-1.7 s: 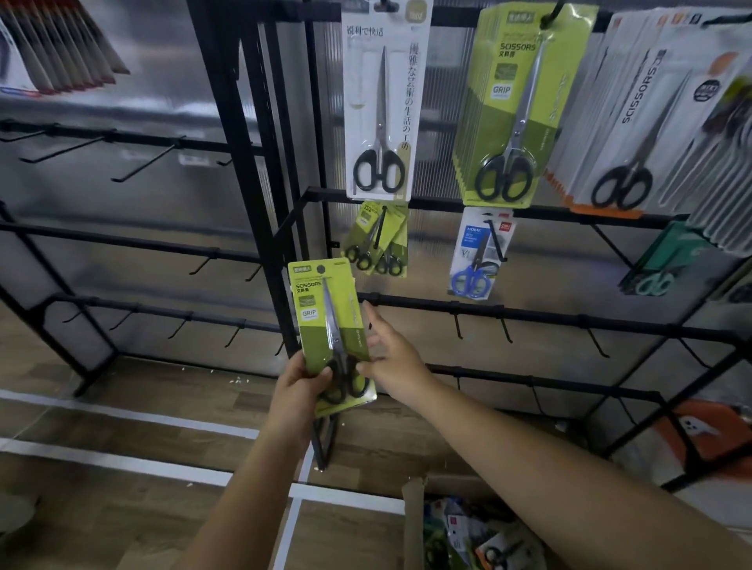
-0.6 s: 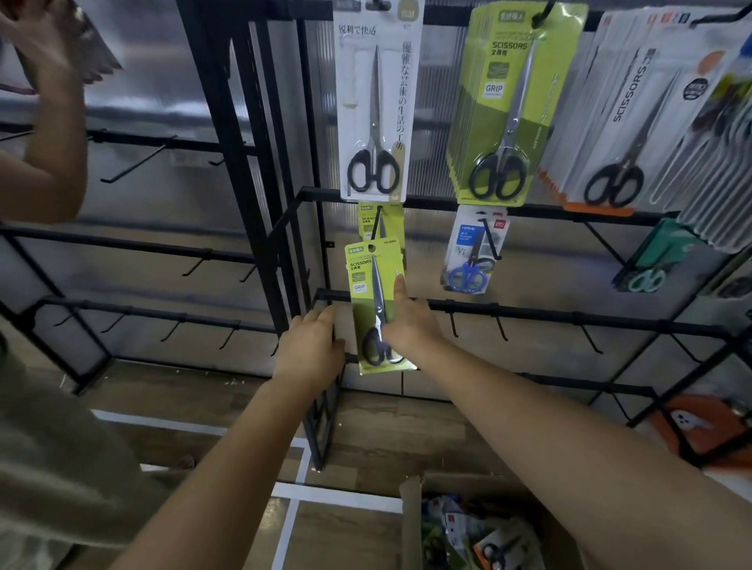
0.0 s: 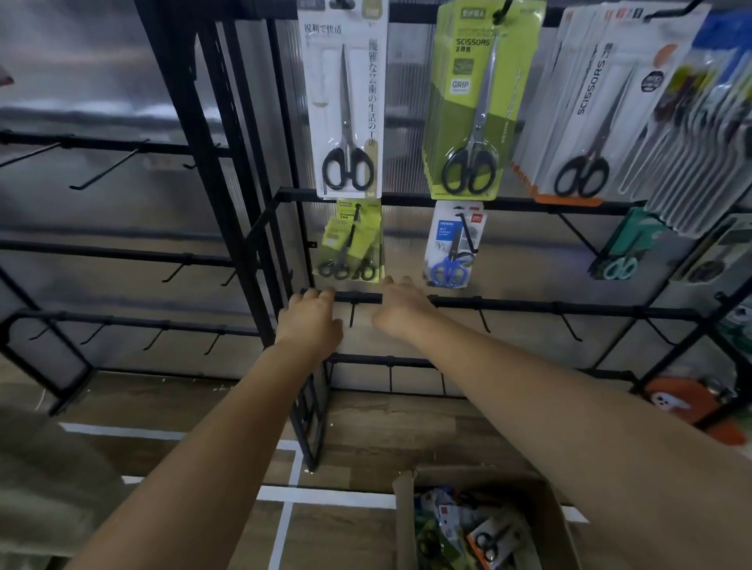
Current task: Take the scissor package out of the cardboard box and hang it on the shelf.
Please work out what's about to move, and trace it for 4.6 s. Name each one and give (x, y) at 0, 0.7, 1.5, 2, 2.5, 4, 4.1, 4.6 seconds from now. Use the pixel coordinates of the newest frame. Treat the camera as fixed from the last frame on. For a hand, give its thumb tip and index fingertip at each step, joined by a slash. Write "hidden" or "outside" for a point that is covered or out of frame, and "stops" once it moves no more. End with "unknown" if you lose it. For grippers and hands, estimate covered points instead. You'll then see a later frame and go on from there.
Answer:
green scissors package: (452, 550) (452, 550) (452, 550) (452, 550) (448, 562) (472, 546) (474, 553) (527, 464)
white and orange scissors package: (498, 537) (498, 537) (498, 537) (498, 537) (493, 546) (507, 557) (516, 557) (643, 463)
green scissors package: hidden hidden hidden (466, 540) (469, 534) (491, 518) (498, 514) (673, 518)
left hand: (336, 316)/(329, 285) (431, 378)/(422, 344) outside/(470, 542) outside/(434, 553) (447, 563)/(412, 539) (461, 540)/(462, 529) (459, 542)/(465, 531) (498, 449)/(512, 440)
right hand: (376, 314)/(386, 284) (477, 383)/(475, 355) (612, 565)/(585, 536) (514, 544)/(506, 516) (492, 550)/(484, 515) (493, 541)/(503, 538) (503, 539)/(509, 536) (624, 432)/(651, 445)

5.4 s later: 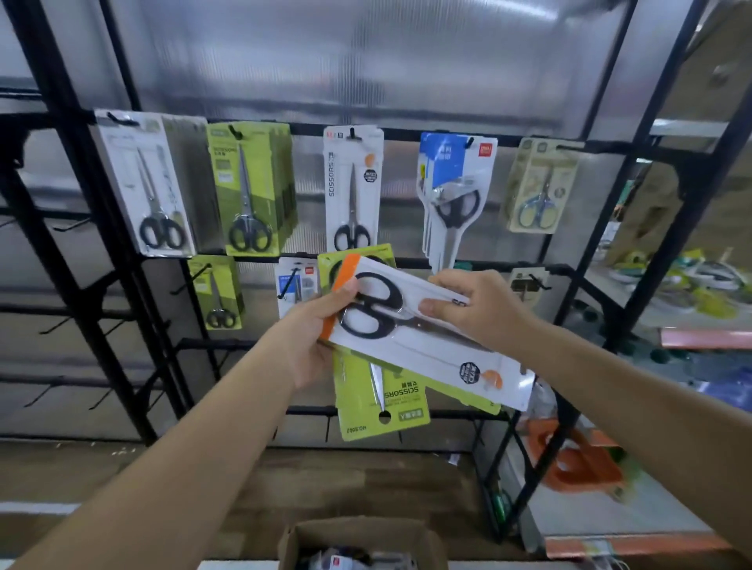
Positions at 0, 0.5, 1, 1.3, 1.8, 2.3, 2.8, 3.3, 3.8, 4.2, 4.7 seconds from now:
green scissors package: (374, 374) (343, 348) (394, 356) (306, 291) (288, 338) (250, 313) (288, 309) (246, 361) (179, 407) (149, 398) (172, 391)
white and orange scissors package: (423, 333) (361, 282) (403, 291) (405, 307) (383, 241) (367, 218) (357, 195) stops
green scissors package: (452, 394) (394, 315) (377, 259) (375, 287) (281, 289) (225, 257) (253, 246) (311, 308) (251, 357) (172, 329) (167, 325)
left hand: (361, 282)/(373, 293) (320, 287)/(316, 280) (327, 277)/(368, 285) (326, 295)/(363, 299) (216, 298)/(254, 295) (162, 263)/(200, 260) (204, 261)/(240, 256) (219, 343)/(235, 331) (141, 396)/(146, 380) (104, 376)/(101, 360) (112, 362)/(115, 347)
right hand: (415, 306)/(414, 298) (416, 248)/(432, 214) (419, 289)/(435, 275) (433, 299)/(440, 271) (402, 217)/(423, 152) (372, 180)/(383, 128) (294, 231)/(305, 239) (330, 305)/(322, 290) (269, 347)/(261, 337) (199, 326)/(180, 273) (203, 322)/(194, 278)

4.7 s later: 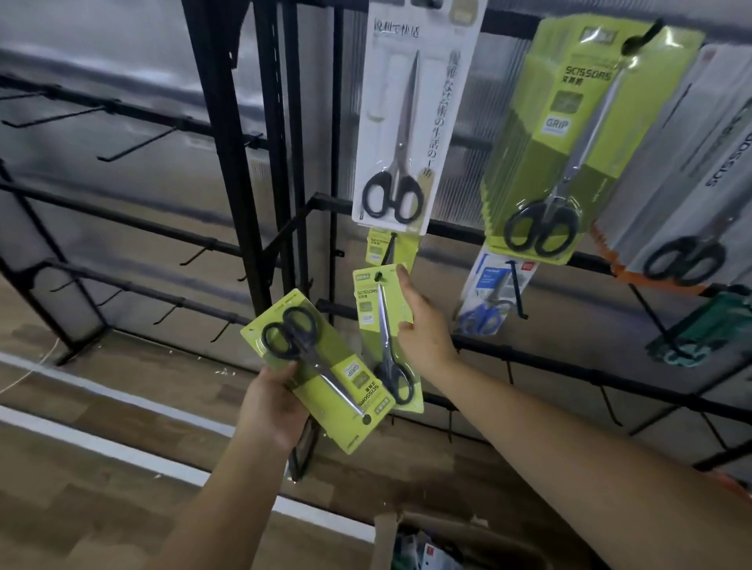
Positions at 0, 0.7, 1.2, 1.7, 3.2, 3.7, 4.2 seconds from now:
green scissors package: (320, 370) (322, 341) (380, 328) (357, 322) (355, 265) stops
green scissors package: (387, 337) (395, 277) (395, 277) (395, 277) hidden hidden hidden
left hand: (302, 363)/(306, 342) (302, 348)/(314, 330) (386, 369)/(370, 292) (342, 345)/(344, 275) (498, 479)/(484, 422) outside outside
right hand: (407, 325)/(403, 262) (369, 367)/(368, 363) (411, 331)/(410, 320) (441, 334)/(433, 279) (620, 536)/(590, 483) outside outside

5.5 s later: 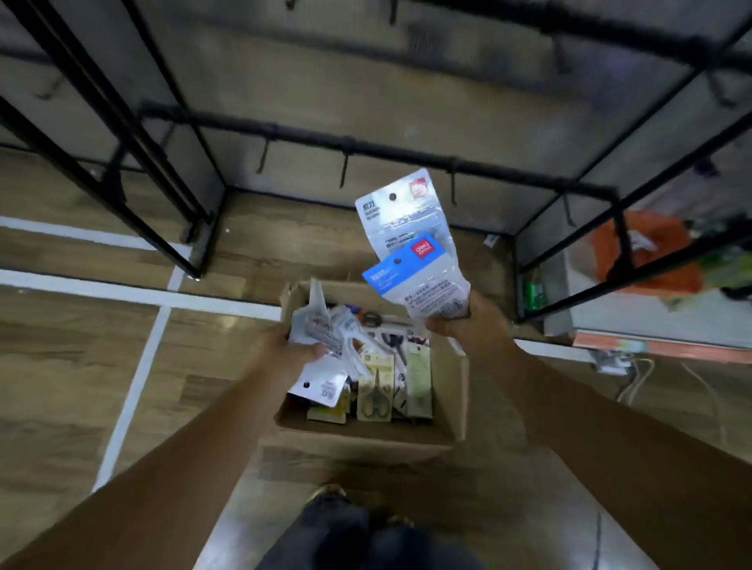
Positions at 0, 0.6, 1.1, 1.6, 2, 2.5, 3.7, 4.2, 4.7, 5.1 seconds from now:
blue-white pouch of red scissors: (423, 286) hidden hidden hidden hidden hidden hidden outside outside hidden
blue-white pouch of black scissors: (405, 220) hidden hidden hidden hidden hidden outside outside outside outside
blue-white pouch of black scissors: (320, 358) hidden hidden hidden hidden hidden outside outside outside outside

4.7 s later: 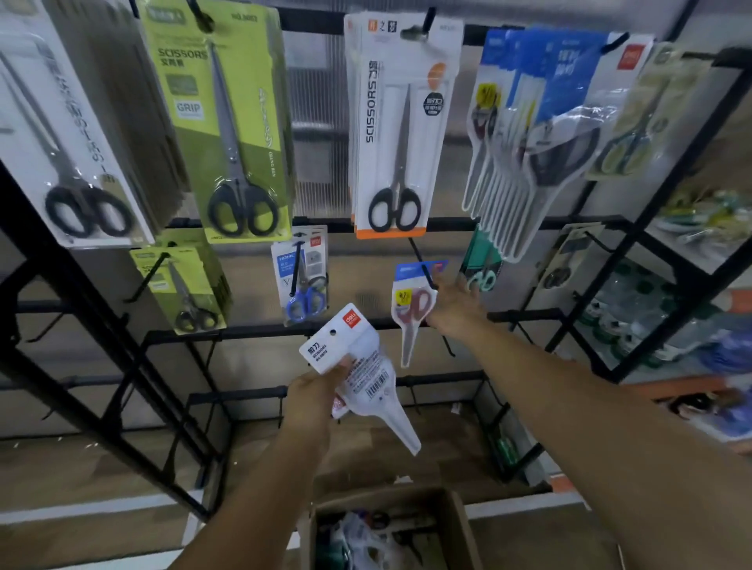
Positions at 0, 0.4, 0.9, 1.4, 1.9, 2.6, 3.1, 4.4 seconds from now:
blue-white pouch of red scissors: (414, 303) (429, 264) (429, 264) (429, 264) (429, 264) (429, 264) hidden hidden
blue-white pouch of black scissors: (362, 368) (393, 374) (418, 360) (426, 356) (450, 333) (411, 297) (433, 264) (433, 264)
blue-white pouch of black scissors: (340, 405) (363, 400) (397, 388) (405, 380) (394, 376) (376, 366) (386, 356) (430, 336)
left hand: (350, 360)/(352, 361) (385, 360)/(386, 358) (408, 350)/(421, 354) (422, 399)/(425, 347) (393, 365)/(394, 365) (369, 368)/(376, 352) (374, 360)/(386, 337) (404, 354)/(399, 323)
right hand: (427, 309)/(433, 266) (402, 356)/(405, 350) (432, 334)/(427, 319) (401, 360)/(397, 338) (470, 296)/(468, 257) (438, 292)/(423, 255) (417, 335)/(403, 306) (452, 303)/(445, 274)

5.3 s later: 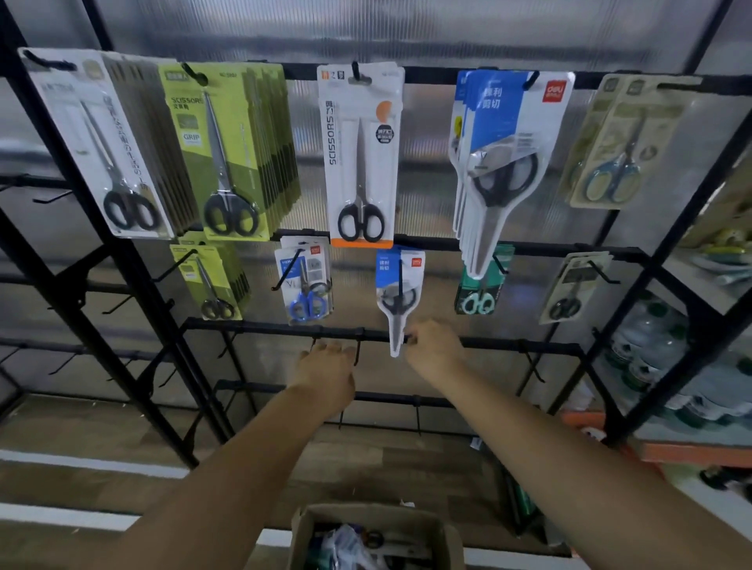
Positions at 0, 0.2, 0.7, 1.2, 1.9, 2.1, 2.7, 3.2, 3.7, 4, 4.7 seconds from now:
white scissors pouch with barcode: hidden hidden (353, 555) (353, 555) (353, 555) (353, 555) (353, 555) (339, 541) (338, 456) (378, 386) (413, 352)
white and orange scissors package: hidden hidden hidden hidden outside outside outside outside (418, 466) (441, 369) (454, 472)
green scissors package with pale back: hidden hidden hidden outside outside outside outside outside outside (542, 406) (593, 422)
left hand: (345, 368)/(350, 346) (354, 417)/(359, 395) (304, 547)/(312, 511) outside outside outside outside outside (332, 486)/(338, 511) (303, 362)/(387, 427) outside/(435, 433)
right hand: (413, 342)/(405, 346) (420, 404)/(414, 412) (419, 528)/(410, 527) outside outside outside/(413, 569) outside/(413, 569) outside/(427, 565) (459, 542)/(452, 456) (576, 414)/(540, 352) (606, 389)/(537, 333)

